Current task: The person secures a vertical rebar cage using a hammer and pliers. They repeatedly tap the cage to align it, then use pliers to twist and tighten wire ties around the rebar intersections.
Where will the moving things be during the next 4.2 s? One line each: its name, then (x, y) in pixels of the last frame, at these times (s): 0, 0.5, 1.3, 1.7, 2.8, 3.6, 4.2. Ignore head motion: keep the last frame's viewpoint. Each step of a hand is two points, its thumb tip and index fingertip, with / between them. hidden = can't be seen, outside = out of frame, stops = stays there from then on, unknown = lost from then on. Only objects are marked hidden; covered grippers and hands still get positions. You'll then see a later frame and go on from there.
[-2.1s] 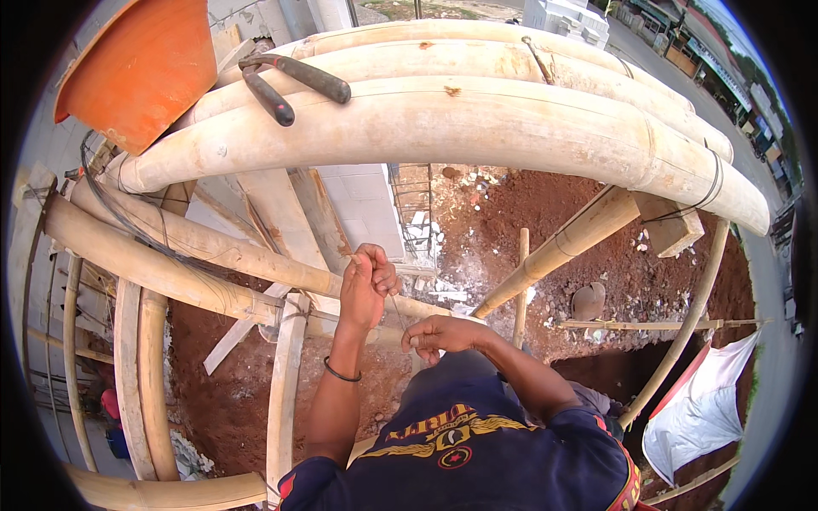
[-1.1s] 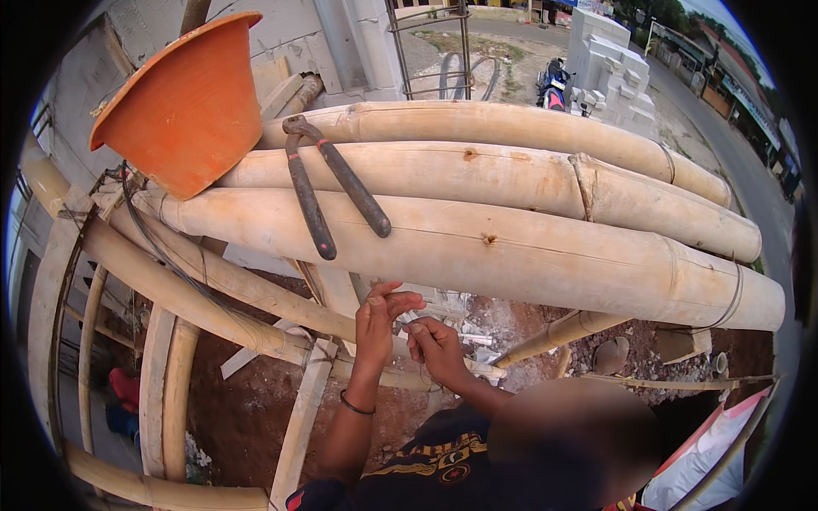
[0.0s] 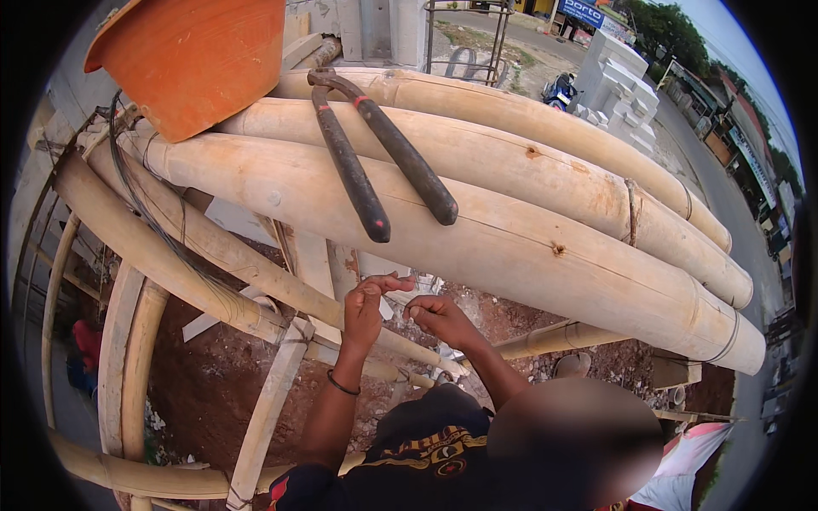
short piece of thin tie wire: (397, 304) (408, 268) (430, 249) (431, 225) (423, 183) (426, 170) (427, 170)
left hand: (369, 282)/(393, 283) (386, 288)/(396, 272) (417, 261)/(415, 258) (414, 139)/(416, 134) (400, 139)/(415, 127) stops
right hand: (411, 309)/(405, 318) (430, 256)/(425, 261) (447, 219)/(444, 215) (460, 191)/(457, 188) (436, 160)/(431, 159) stops

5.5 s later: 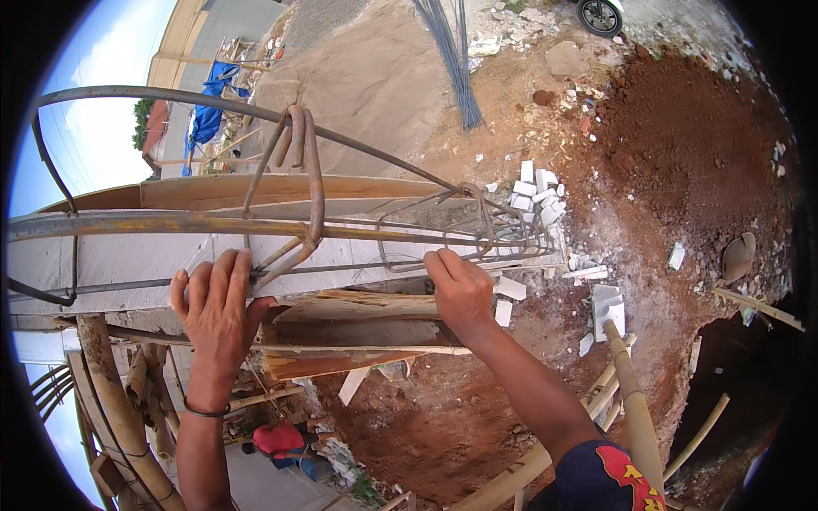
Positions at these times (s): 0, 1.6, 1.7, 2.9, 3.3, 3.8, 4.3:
short piece of thin tie wire: (409, 264) (372, 248) (372, 247) (367, 320) (269, 252) stops
left hand: (271, 299)/(242, 253) (275, 286)/(242, 251) (275, 286)/(242, 251) (259, 266)/(240, 242) (239, 278)/(227, 270) (270, 269)/(268, 272) (279, 257)/(288, 264)
right hand: (441, 272)/(434, 262) (324, 200)/(321, 206) (324, 198)/(320, 205) (319, 267)/(305, 258) (315, 244)/(293, 237) (303, 283)/(289, 263) (319, 343)/(304, 322)

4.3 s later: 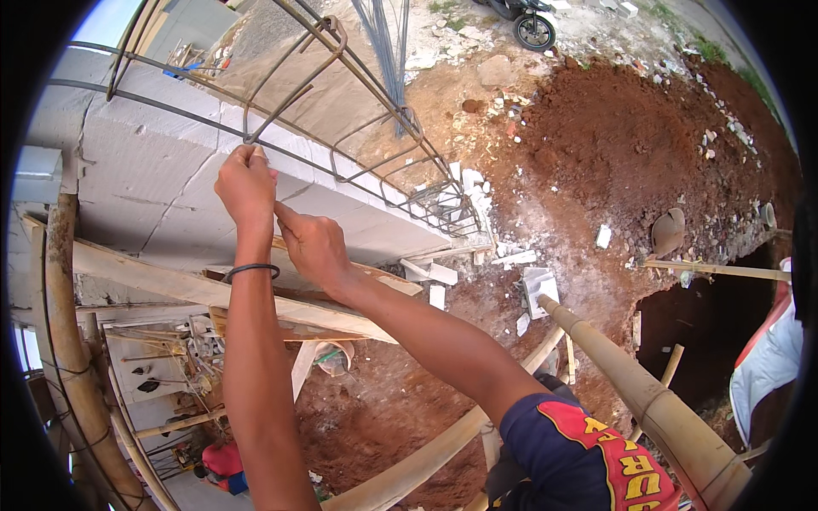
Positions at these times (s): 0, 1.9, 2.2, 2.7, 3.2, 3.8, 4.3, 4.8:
dark steel pincer pliers with red marks: hidden hidden hidden hidden hidden hidden (420, 298) (334, 198)
left hand: (261, 147)/(264, 158) (514, 401)/(459, 382) (473, 500)/(435, 498) outside outside outside (457, 498)/(444, 490) (300, 327)/(297, 310)
right hand: (281, 225)/(270, 205) (364, 448)/(355, 431) (392, 505)/(358, 458) (362, 504)/(349, 483) unknown

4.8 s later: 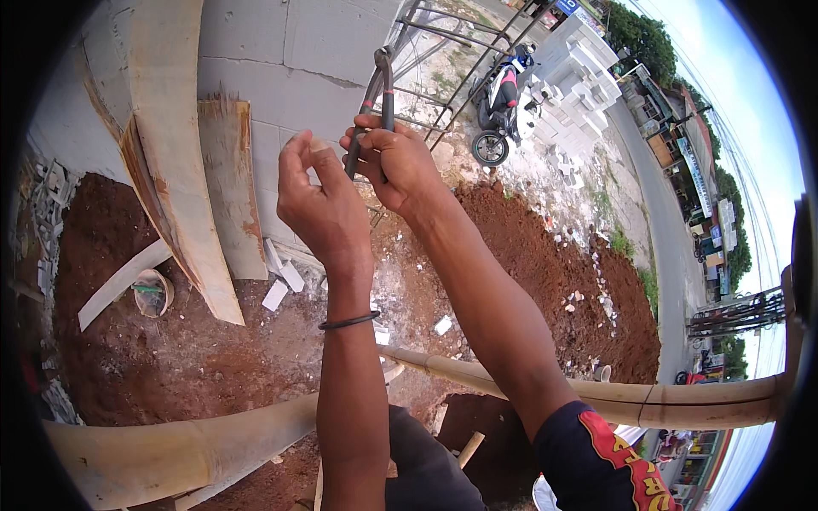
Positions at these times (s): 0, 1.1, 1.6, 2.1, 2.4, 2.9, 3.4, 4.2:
dark steel pincer pliers with red marks: (376, 107) (388, 82) (382, 100) (379, 92) (376, 99) (374, 96) (371, 87) (368, 99)
left hand: (323, 147)/(314, 139) (422, 67)/(394, 70) (411, 59)/(414, 67) (417, 60)/(395, 75) (412, 63)/(408, 72) (407, 50)/(410, 64) (406, 51)/(397, 71) (401, 54)/(396, 77)
right hand: (363, 139)/(362, 121) (383, 120)/(392, 98) (407, 113)/(380, 138) (399, 119)/(376, 143) (404, 122)/(371, 141) (403, 119)/(371, 133) (396, 115)/(360, 132) (404, 115)/(366, 130)

